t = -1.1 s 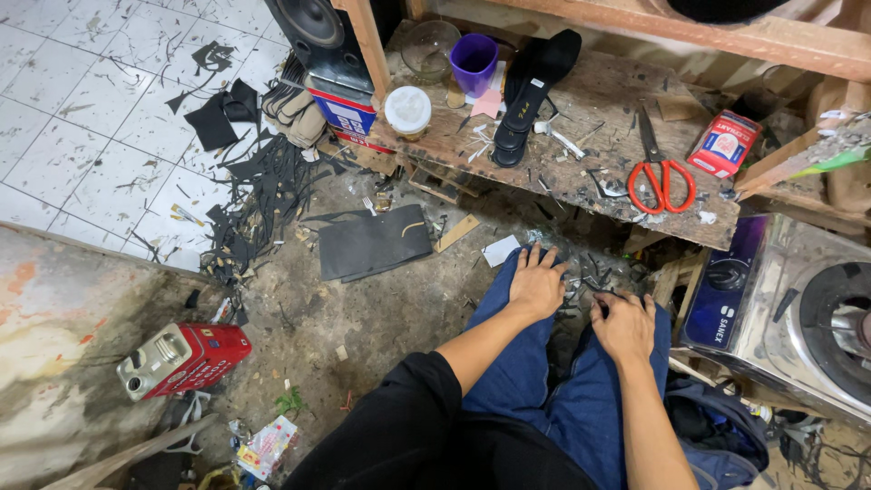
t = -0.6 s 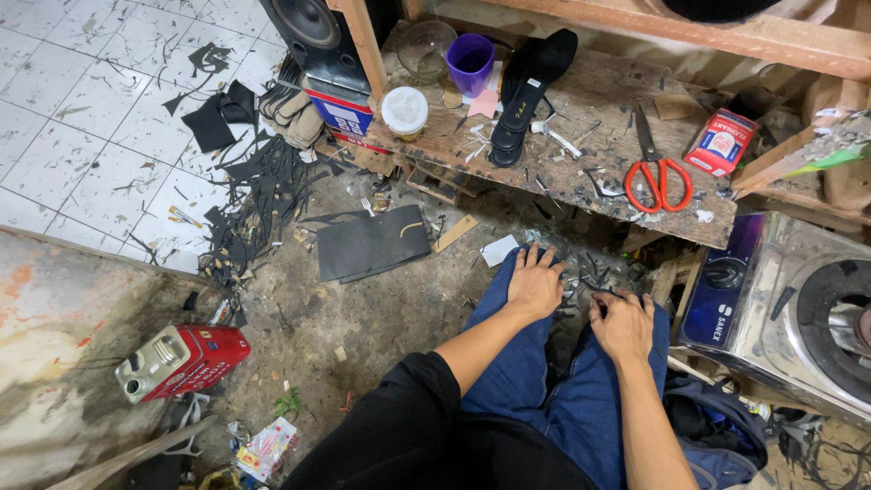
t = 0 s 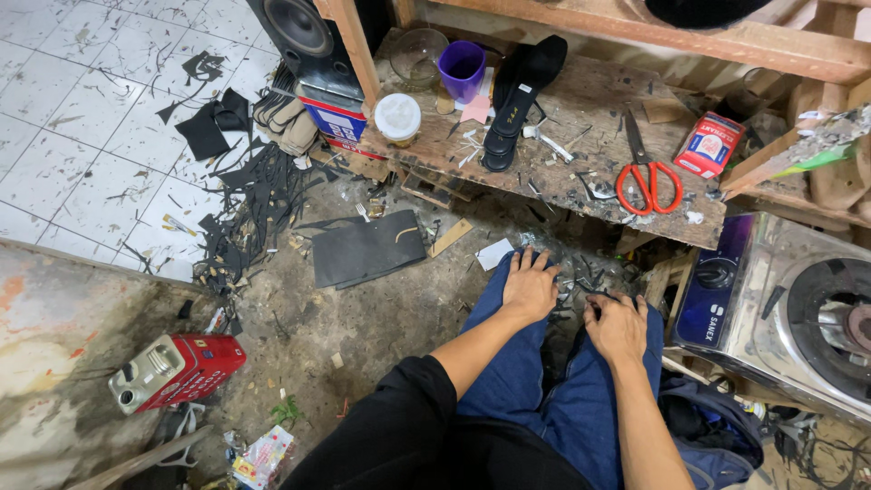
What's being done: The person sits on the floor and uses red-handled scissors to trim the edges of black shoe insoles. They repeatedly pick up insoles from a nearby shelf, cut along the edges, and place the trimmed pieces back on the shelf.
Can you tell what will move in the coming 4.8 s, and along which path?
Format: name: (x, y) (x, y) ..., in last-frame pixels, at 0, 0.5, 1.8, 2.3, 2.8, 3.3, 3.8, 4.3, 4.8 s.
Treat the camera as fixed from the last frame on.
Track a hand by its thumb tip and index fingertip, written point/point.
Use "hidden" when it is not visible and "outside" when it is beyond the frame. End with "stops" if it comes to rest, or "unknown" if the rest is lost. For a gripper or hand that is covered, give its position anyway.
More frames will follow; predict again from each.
black insole with tan underside: (520, 101) (520, 101) (511, 88) (491, 100) (493, 118) (488, 129) stops
left hand: (557, 286)/(559, 264) (547, 264)/(559, 247) (503, 142)/(497, 105) (471, 142)/(465, 119) (476, 148)/(459, 125) (531, 354)/(535, 321) (559, 328)/(566, 296) (552, 328)/(560, 297) (526, 319)/(525, 287)
right hand: (585, 305)/(589, 294) (596, 315)/(607, 296) (584, 313)/(586, 307) (581, 315)/(582, 308) (585, 316)/(587, 309) (571, 314)/(573, 303) (571, 305)/(576, 282) (560, 311)/(561, 292) (530, 315)/(527, 293)

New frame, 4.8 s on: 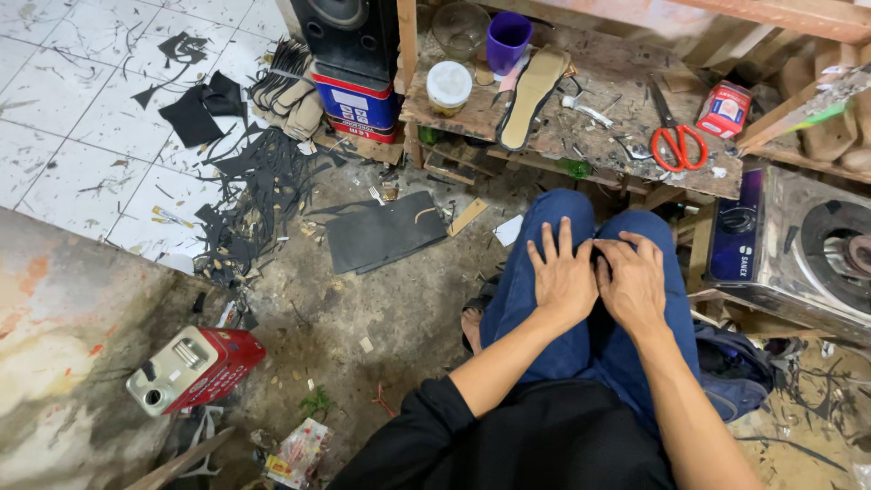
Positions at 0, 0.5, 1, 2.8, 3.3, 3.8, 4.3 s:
tied bundle of insoles: (287, 95) (287, 95) (287, 95) (287, 95) (266, 114) (334, 114) (615, 129)
left hand: (592, 269)/(586, 240) (532, 253)/(521, 234) (515, 261)/(509, 242) unknown
right hand: (601, 261)/(596, 241) (539, 247)/(532, 235) (526, 256)/(520, 246) (272, 93)/(278, 52) (247, 92)/(265, 89) (374, 102)/(399, 108) (659, 130)/(680, 142)

